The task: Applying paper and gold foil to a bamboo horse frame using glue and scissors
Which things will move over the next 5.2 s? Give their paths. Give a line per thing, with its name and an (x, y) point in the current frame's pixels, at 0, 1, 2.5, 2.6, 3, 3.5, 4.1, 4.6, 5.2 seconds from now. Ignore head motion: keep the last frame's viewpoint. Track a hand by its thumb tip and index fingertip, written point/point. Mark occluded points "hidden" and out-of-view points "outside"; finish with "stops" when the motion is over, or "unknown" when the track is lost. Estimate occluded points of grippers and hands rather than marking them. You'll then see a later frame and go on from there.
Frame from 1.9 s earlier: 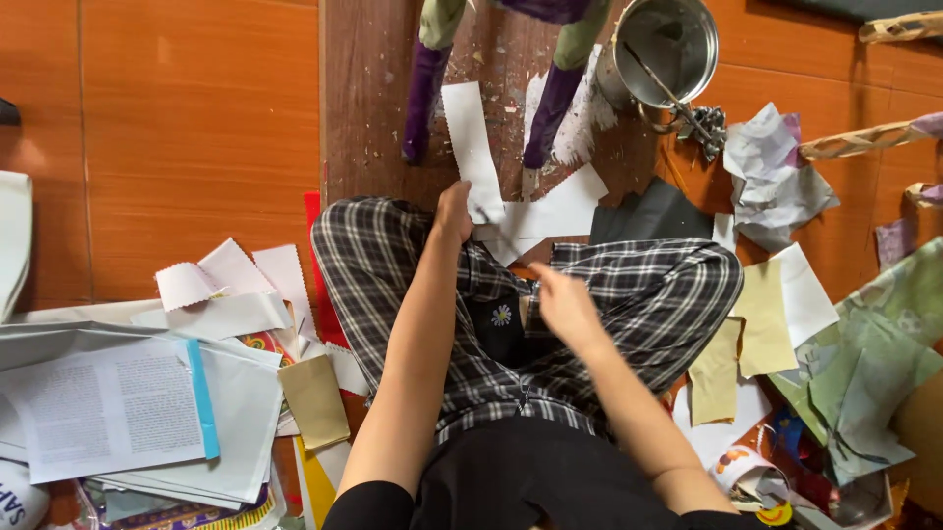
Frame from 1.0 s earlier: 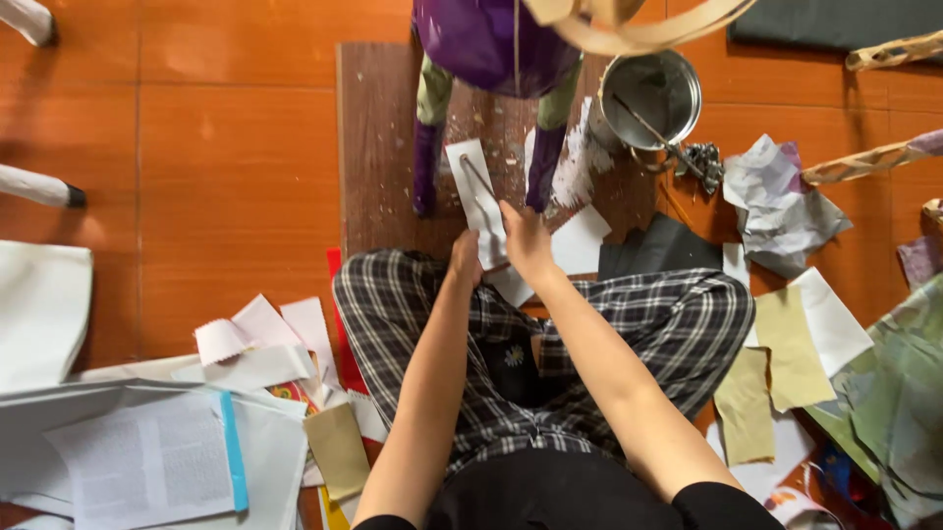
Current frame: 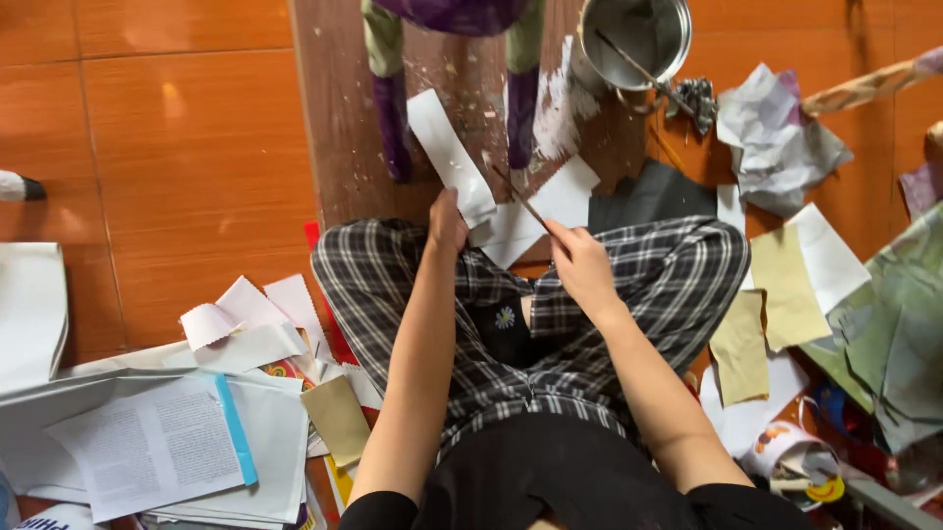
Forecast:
bamboo horse frame with purple paper: (454, 18) (454, 18) (454, 18) (454, 18) (454, 18) (454, 18) outside (487, 1) (497, 206)
white paper strip with purple back: (451, 156) (468, 211) (563, 212) (564, 212) (520, 196) (504, 132) outside (213, 7) (451, 385)
thin glue stick: (526, 205) (668, 81) (681, 118) stops
left hand: (453, 182)/(450, 180) (453, 218)/(469, 215) (510, 290)/(518, 288) (493, 292)/(499, 288) (391, 268)/(406, 253) (418, 177)/(468, 132) unknown
right hand: (550, 245)/(538, 221) (600, 132)/(593, 111) (630, 138)/(515, 154) (638, 141)/(526, 152) (593, 119)/(545, 134) (580, 102)/(495, 143) unknown

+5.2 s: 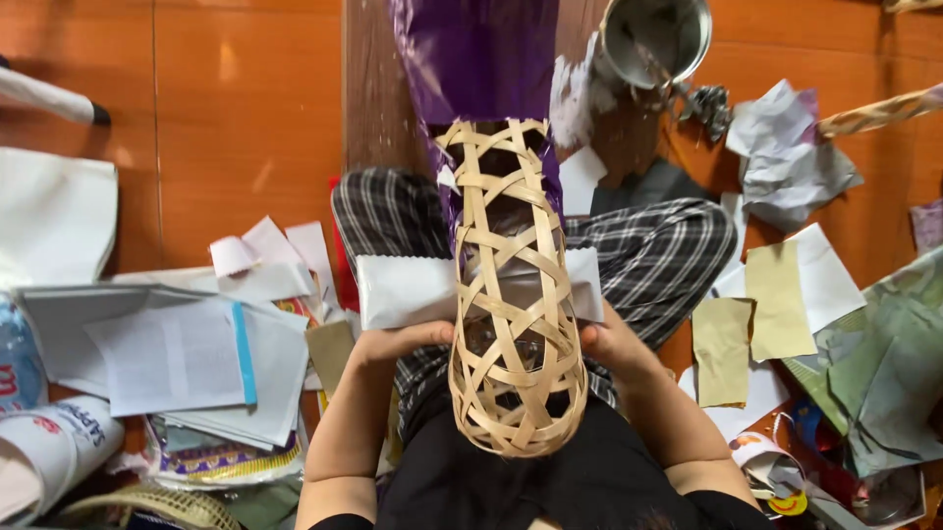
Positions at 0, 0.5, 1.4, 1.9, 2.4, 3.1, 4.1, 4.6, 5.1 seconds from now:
bamboo horse frame with purple paper: (494, 125) (489, 163) (501, 174) (488, 159) (481, 166) (495, 163) (478, 142) (489, 71) outside
white paper strip with purple back: (427, 290) (452, 288) (459, 319) (448, 276) (544, 280) (467, 282) (477, 266) (492, 237) hidden
left hand: (476, 342)/(478, 295) (410, 299)/(444, 284) (499, 342)/(483, 308) (477, 304)/(467, 276) (458, 276)/(459, 268) (505, 289)/(455, 240) (501, 291)/(475, 222) (490, 262)/(454, 218) (450, 158)/outside
right hand: (590, 337)/(533, 289) (559, 300)/(557, 290) (584, 358)/(581, 320) (532, 314)/(533, 266) (519, 320)/(522, 280) (536, 297)/(540, 244) (521, 295)/(522, 276) (564, 241)/(618, 197) (562, 61)/(565, 48)

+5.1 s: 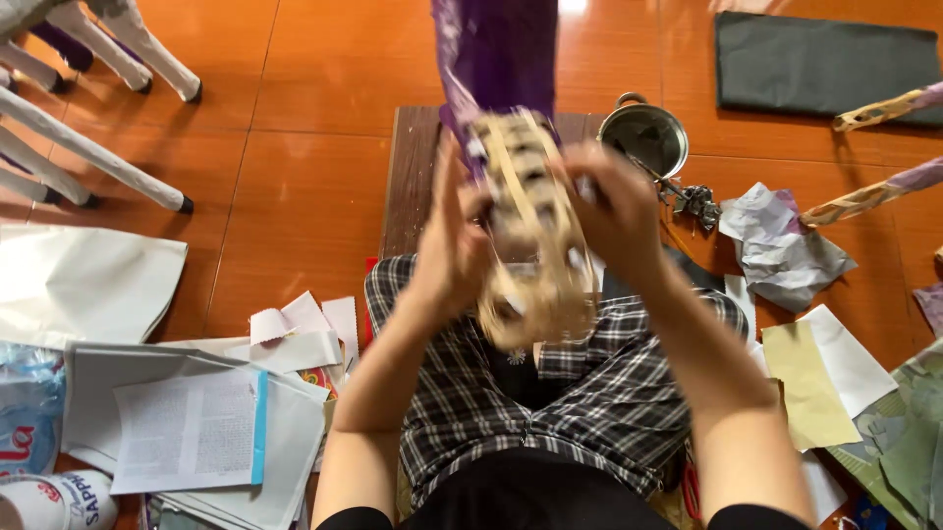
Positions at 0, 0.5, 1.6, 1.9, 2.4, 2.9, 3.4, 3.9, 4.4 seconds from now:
bamboo horse frame with purple paper: (504, 125) (489, 49) (519, 82) (530, 103) (535, 161) stops
thin glue stick: (634, 187) (634, 187) (634, 187) (634, 187) (642, 211) (628, 223) (632, 240) (565, 346) (501, 265)
white paper strip: (561, 282) (561, 282) (561, 282) (561, 282) (561, 282) (562, 315) (549, 309) (498, 285) (490, 281)
left hand: (484, 221)/(453, 134) (470, 198)/(432, 150) (465, 228)/(454, 198) (468, 232)/(460, 202) (489, 286)/(472, 261) (527, 330)/(520, 316) (520, 306)/(515, 302) (513, 313)/(505, 309) (510, 314)/(507, 322)
right hand: (557, 179)/(558, 171) (540, 25)/(552, 28) (551, 218)/(564, 182) (560, 221)/(579, 184) (629, 246)/(636, 232) (629, 266)/(632, 250) (646, 262)/(636, 255) (587, 351)/(577, 339) (540, 315)/(529, 296)

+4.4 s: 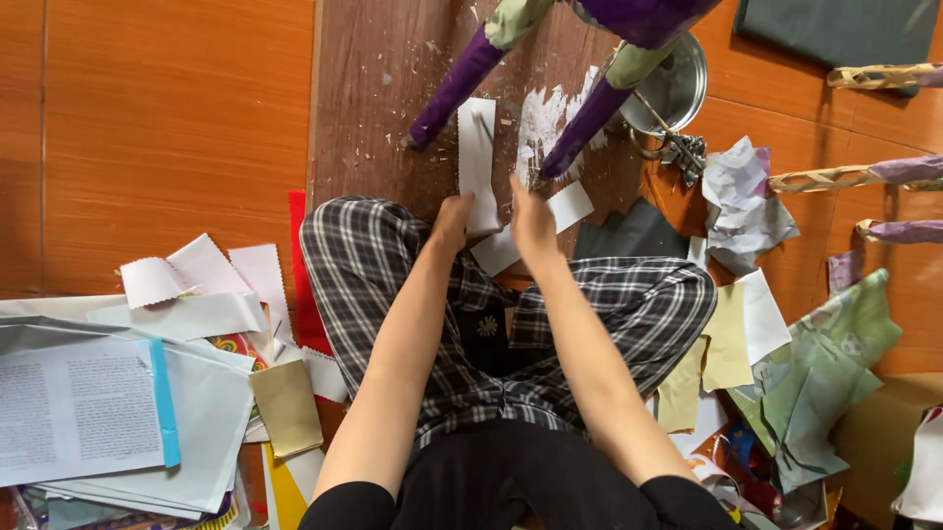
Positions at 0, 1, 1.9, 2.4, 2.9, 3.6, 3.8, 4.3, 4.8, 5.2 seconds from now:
thin glue stick: (495, 144) (527, 166) (541, 166) (667, 193) stops
white paper strip: (477, 165) (489, 159) (492, 167) (468, 169) (465, 169) (463, 148) (478, 152) (511, 199) stops
gold foil sheet: (726, 336) (726, 336) (726, 336) (726, 336) (726, 336) (763, 365) (796, 405) (701, 347) (602, 429) (613, 456)
left hand: (475, 190)/(467, 196) (473, 181)/(471, 189) (479, 191)/(475, 189) (449, 201)/(434, 189) (465, 233)/(431, 194) (460, 222)/(438, 173) (477, 226)/(466, 190) (576, 260)/(582, 246) (578, 337)/(582, 290) (562, 374)/(571, 335)
right hand: (519, 201)/(509, 176) (532, 212)/(523, 190) (540, 207)/(541, 188) (638, 165)/(665, 150) (665, 339)/(673, 336) (728, 392)/(731, 388) (765, 397)/(785, 405) (573, 327)/(596, 316) (590, 342)/(620, 307) (576, 379)/(592, 330)

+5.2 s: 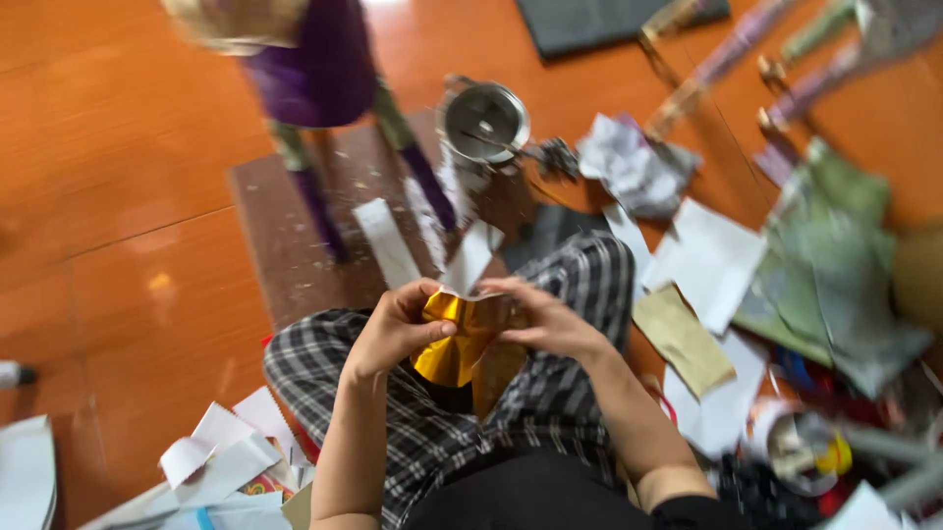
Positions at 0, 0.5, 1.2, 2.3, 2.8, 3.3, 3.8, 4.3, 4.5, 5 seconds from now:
bamboo horse frame with purple paper: (309, 59) (309, 59) (309, 59) (309, 59) outside outside outside outside outside hidden
gold foil sheet: (457, 336) (455, 333) (470, 335) (437, 230) (402, 145) (395, 150) (384, 158) (384, 161) (396, 165) (383, 189)
gold foil sheet with pale yellow back: (501, 361) (630, 407) (582, 405) hidden hidden (722, 389) stops
left hand: (461, 332)/(456, 301) (370, 334)/(368, 312) (402, 338)/(403, 319) (326, 134)/(309, 91) (337, 48)/outside (340, 31)/(323, 6) (340, 43)/(321, 35) (341, 41)/(331, 36) (346, 42)/(347, 31) (320, 150)/(302, 108)
right hand: (498, 342)/(483, 296) (602, 354)/(602, 341) (637, 405)/(615, 368) (415, 124)/(407, 108) (334, 50)/outside (336, 46)/outside (334, 49)/outside (340, 47)/outside (340, 54)/outside (400, 115)/(384, 72)

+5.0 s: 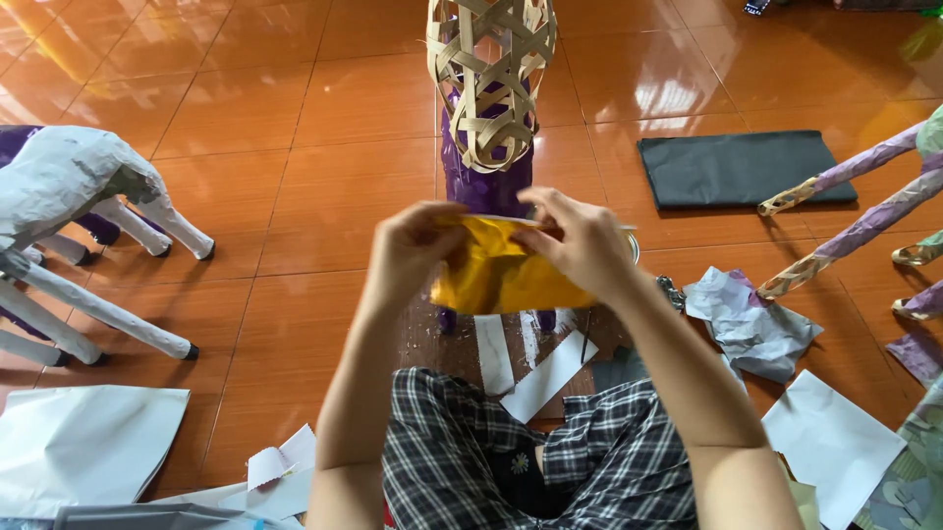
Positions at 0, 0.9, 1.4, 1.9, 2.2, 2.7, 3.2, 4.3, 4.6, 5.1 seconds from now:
bamboo horse frame with purple paper: (489, 140) (489, 140) (489, 140) (518, 202) (518, 199) (516, 212) (537, 204) (524, 239) (486, 240) (467, 230)
gold foil sheet: (504, 266) (469, 164) (468, 161) (470, 165) (447, 155) (455, 160) (451, 157) (464, 160) (465, 157) (449, 130)
left hand: (464, 234)/(461, 206) (366, 127)/(359, 85) (386, 131)/(371, 90) (425, 124)/(412, 101) (428, 131)/(416, 105) (432, 122)/(419, 102) (387, 114)/(383, 93) (445, 106)/(469, 104) (446, 97)/(467, 94) (408, 71)/(432, 68)
right hand: (523, 224)/(522, 194) (568, 131)/(583, 80) (542, 138)/(559, 91) (506, 141)/(520, 104) (480, 136)/(490, 107) (508, 133)/(508, 99) (483, 129)/(502, 81) (500, 126)/(491, 77) (510, 112)/(497, 70) (457, 178)/(481, 112)

